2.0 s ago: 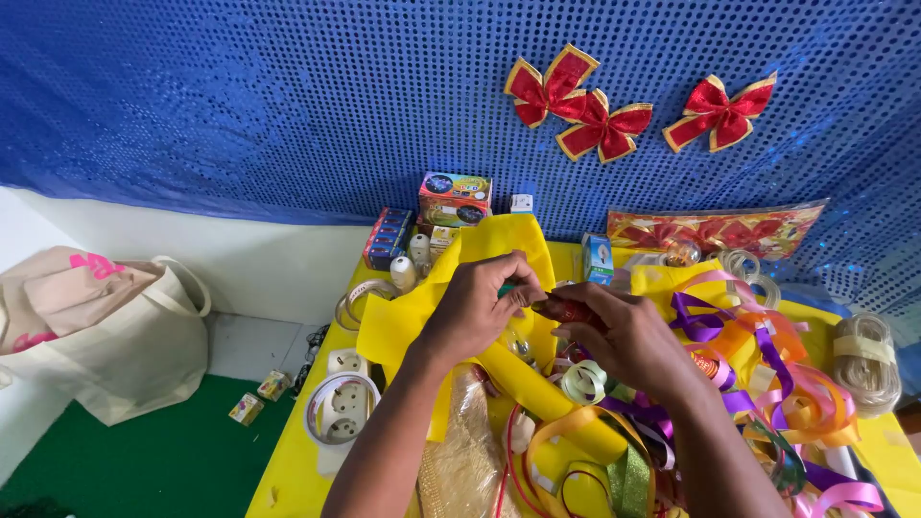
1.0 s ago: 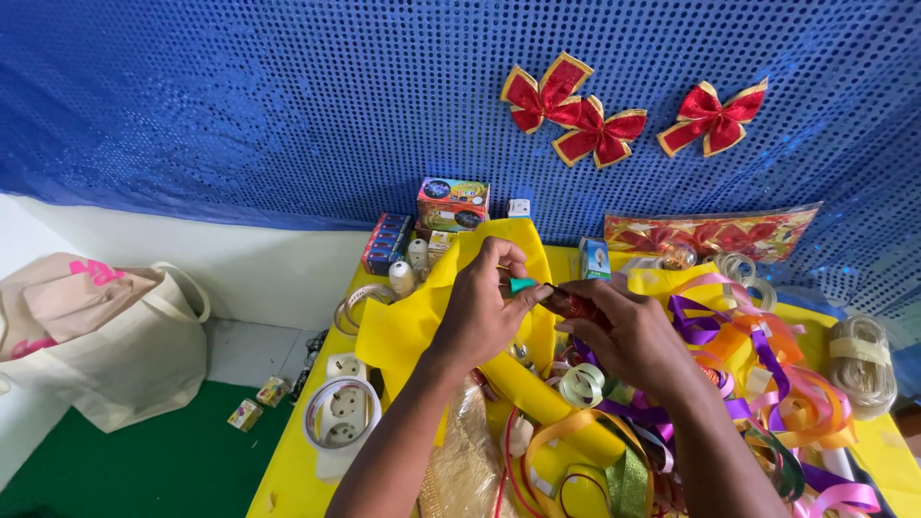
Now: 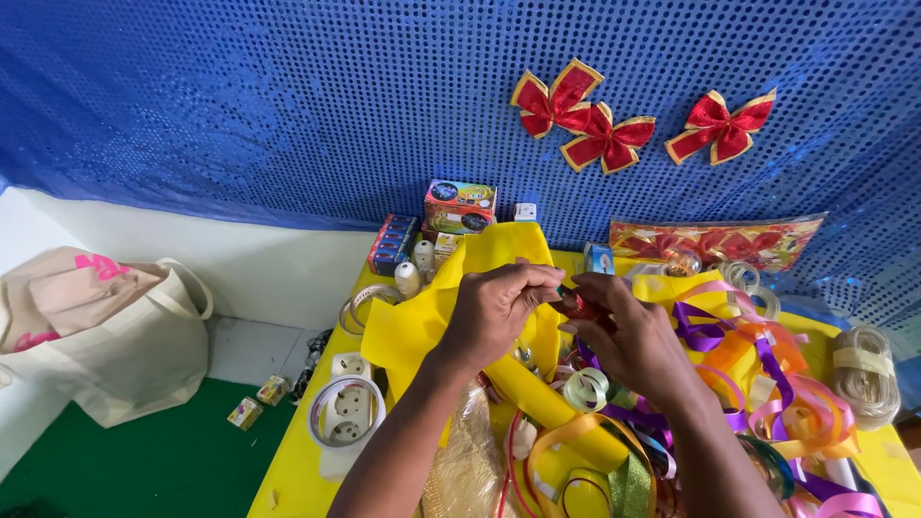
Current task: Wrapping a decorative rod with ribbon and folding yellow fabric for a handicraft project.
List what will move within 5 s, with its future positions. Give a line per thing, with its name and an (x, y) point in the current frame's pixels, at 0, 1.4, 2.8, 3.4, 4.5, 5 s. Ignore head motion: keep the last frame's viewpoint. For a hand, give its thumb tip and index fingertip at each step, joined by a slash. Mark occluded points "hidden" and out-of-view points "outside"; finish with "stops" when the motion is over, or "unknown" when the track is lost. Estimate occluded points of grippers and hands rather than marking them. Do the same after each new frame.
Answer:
red and gold decorative rod: (578, 305) (592, 294) (529, 277) (510, 251) (488, 258) (472, 257)
short purple satin ribbon: hidden hidden hidden (594, 314) (594, 303) (576, 289)
thin red stick: hidden hidden hidden (655, 372) hidden (605, 308)
left hand: (552, 288)/(558, 290) (575, 297)/(580, 274) (458, 233)/(451, 225) (578, 296)/(572, 280) (556, 290)/(552, 271) (539, 275)/(528, 259)
right hand: (574, 323)/(582, 280) (581, 310)/(600, 272) (594, 341)/(586, 314) (609, 315)/(598, 290) (621, 316)/(617, 305) (602, 349)/(592, 345)

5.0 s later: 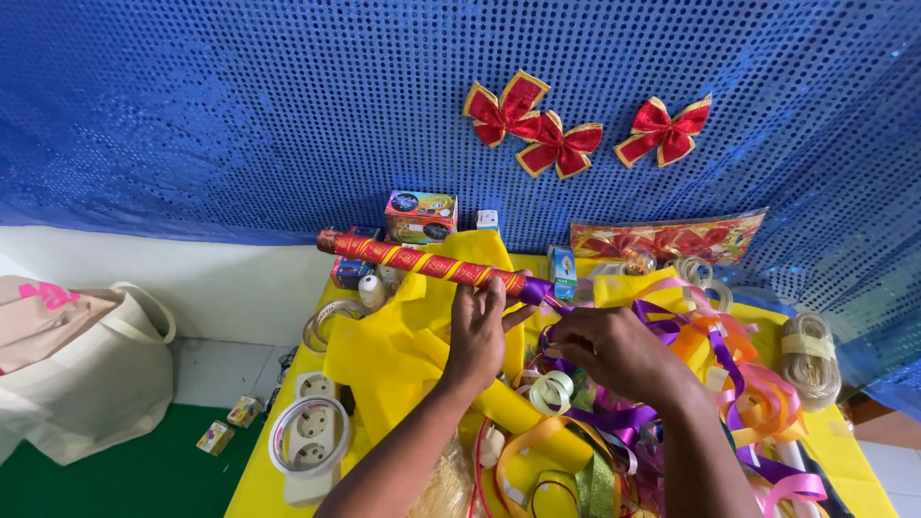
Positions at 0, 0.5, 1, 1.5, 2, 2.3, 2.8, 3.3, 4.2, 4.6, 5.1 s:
red and gold decorative rod: (435, 266) (427, 267) (441, 271) (447, 274) (456, 273) (456, 276) (443, 277) stops
short purple satin ribbon: (537, 292) (533, 287) (548, 301) (560, 310) (569, 306) (565, 314) (553, 307) stops
thin red stick: (564, 309) (581, 323) (576, 316) hidden hidden hidden (606, 346) (580, 316) stops
left hand: (500, 281)/(491, 265) (489, 280)/(493, 269) (507, 290)/(499, 268) (523, 305)/(513, 283) (531, 305)/(523, 290) (523, 303)/(523, 289) (516, 301)/(511, 288) (526, 303)/(514, 288) (520, 297)/(516, 282) (524, 302)/(516, 288) (537, 308)/(508, 283)
right hand: (564, 349)/(554, 346) (549, 398)/(539, 386) (582, 327)/(577, 304) (586, 305)/(573, 301) (587, 291)/(577, 291) (584, 305)/(570, 300) (585, 307)/(576, 288) (549, 313)/(549, 291) (555, 318)/(553, 291) (552, 314)/(547, 286) (547, 318)/(547, 286)

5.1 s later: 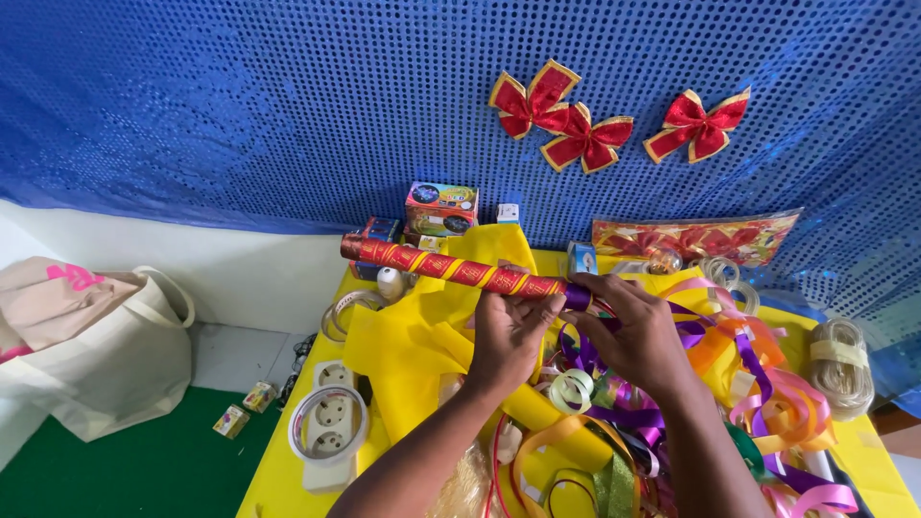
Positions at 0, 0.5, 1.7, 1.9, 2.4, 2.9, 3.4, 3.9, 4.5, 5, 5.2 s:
red and gold decorative rod: (465, 272) (439, 281) (456, 258) (460, 261) (455, 268) (462, 267) (445, 276) (436, 276) (437, 268) (446, 264) (448, 272)
short purple satin ribbon: (577, 298) (544, 279) (569, 291) (570, 292) (571, 293) (561, 293) (554, 286) (552, 290) (543, 300) (552, 287) (556, 289)
thin red stick: (606, 308) hidden (561, 350) stops
left hand: (563, 303)/(533, 276) (534, 277)/(514, 265) (562, 299)/(534, 266) (561, 298)/(536, 267) (561, 306)/(531, 271) (553, 296)/(525, 267) (544, 285)/(511, 258) (537, 282)/(505, 255) (524, 276)/(497, 255) (538, 283)/(511, 260) (544, 287)/(513, 263)
right hand: (573, 313)/(573, 280) (568, 310)/(575, 293) (571, 304)/(567, 280) (571, 306)/(570, 282) (574, 306)/(571, 280) (566, 313)/(564, 273) (559, 316)/(550, 320) (560, 314)/(562, 322) (557, 327)/(549, 331) (560, 299)/(561, 288) (556, 313)/(552, 300)

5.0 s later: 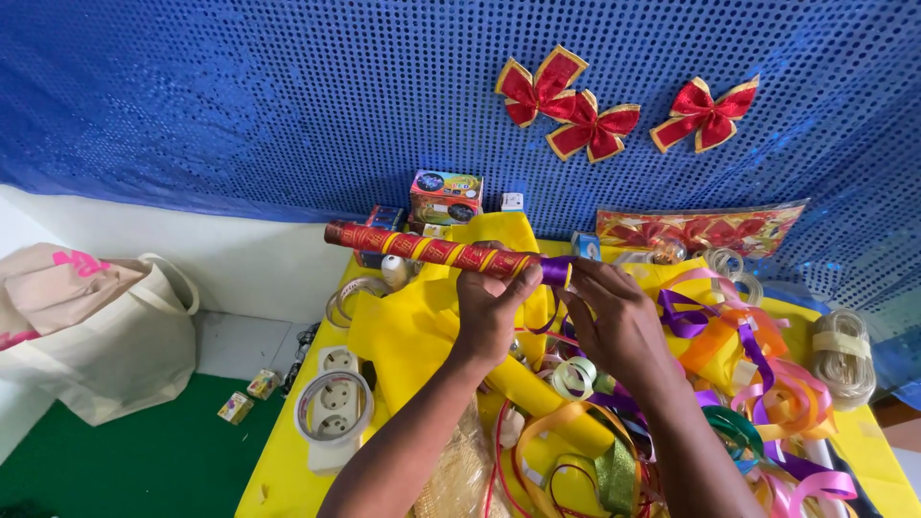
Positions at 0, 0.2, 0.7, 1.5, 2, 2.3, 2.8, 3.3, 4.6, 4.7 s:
red and gold decorative rod: (448, 253) (449, 261) (448, 256) (438, 260) (438, 268) (448, 264) (458, 263) (442, 261) (460, 271) (469, 274)
short purple satin ribbon: (554, 276) (558, 278) (554, 305) (553, 291) (560, 291) (563, 292) (573, 289) (555, 281) (577, 289) (585, 289)
left hand: (540, 272)/(513, 249) (546, 276)/(515, 252) (538, 270)/(512, 248) (540, 280)/(509, 254) (545, 280)/(514, 251) (553, 285)/(524, 255) (555, 298)/(526, 266) (539, 284)/(512, 257) (562, 298)/(537, 268) (571, 305)/(541, 269)
right hand: (562, 289)/(563, 278) (558, 302)/(554, 289) (569, 317)/(556, 310) (561, 323)/(561, 321) (570, 307)/(568, 317) (589, 297)/(572, 293) (587, 291)/(565, 275) (566, 312)/(559, 323) (598, 279)/(596, 286) (610, 276)/(609, 282)

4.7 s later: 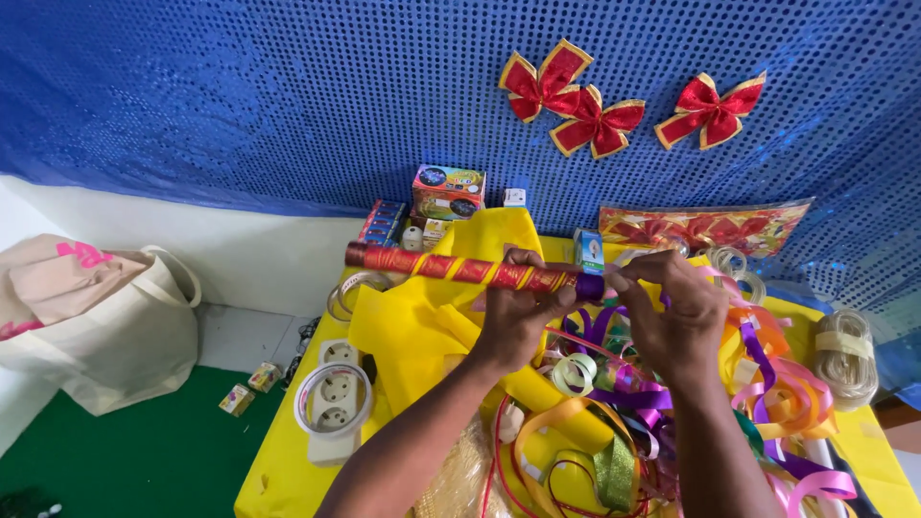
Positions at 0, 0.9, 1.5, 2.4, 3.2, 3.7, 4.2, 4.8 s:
red and gold decorative rod: (473, 270) (455, 264) (456, 259) (452, 246) (453, 249) (446, 256) (441, 259) (439, 267)
short purple satin ribbon: (590, 286) (570, 270) (577, 280) (569, 281) (571, 280) (570, 286) (568, 272) (567, 274)
left hand: (576, 302)/(546, 266) (557, 274)/(527, 250) (568, 289)/(539, 257) (562, 291)/(536, 256) (570, 294)/(545, 257) (566, 305)/(538, 267) (564, 289)/(531, 257) (569, 296)/(536, 261)
right hand: (616, 273)/(615, 279) (580, 289)/(597, 260) (587, 283)/(610, 244) (596, 280)/(592, 285) (589, 278)/(587, 280) (582, 288)/(602, 254) (589, 277)/(585, 278) (577, 277)/(569, 266)

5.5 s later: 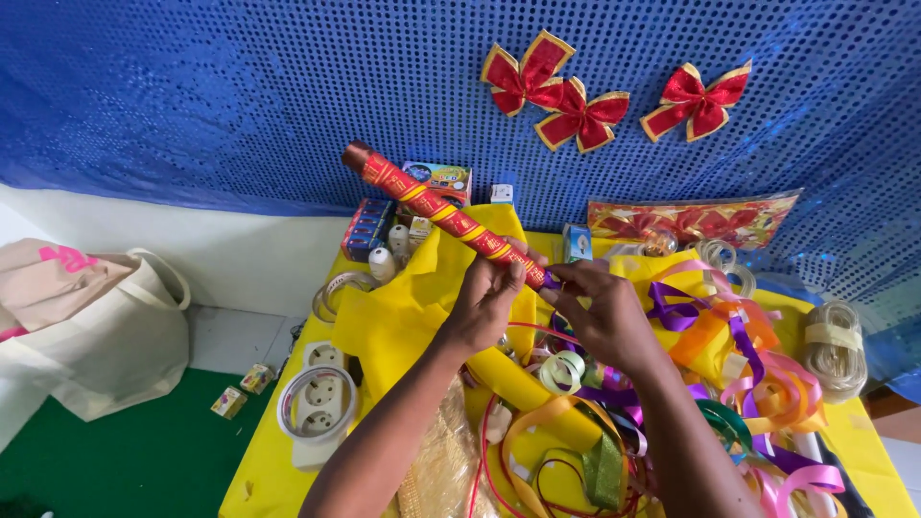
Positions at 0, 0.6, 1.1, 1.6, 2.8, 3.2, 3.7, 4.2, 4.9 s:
red and gold decorative rod: (453, 219) (395, 203) (406, 219) (415, 219) (422, 217) (449, 229) (464, 234) (467, 238) (466, 242)
short purple satin ribbon: (551, 281) (481, 259) (486, 259) (497, 263) (503, 267) (533, 286) (543, 289) stops
thin red stick: (554, 332) (526, 328) (538, 283) (534, 282) (552, 302) (582, 341) (575, 321) stops
left hand: (529, 269)/(527, 252) (451, 226)/(454, 222) (450, 227)/(454, 227) (463, 231)/(465, 226) (470, 235)/(472, 232) (510, 255)/(506, 249) (519, 264)/(516, 257) stops
right hand: (551, 294)/(547, 273) (529, 327)/(524, 314) (545, 288)/(535, 277) (551, 291)/(536, 286) (554, 319)/(544, 289) (568, 319)/(555, 286) (597, 338)/(587, 325) (588, 330)/(581, 304) (607, 331)/(594, 325)

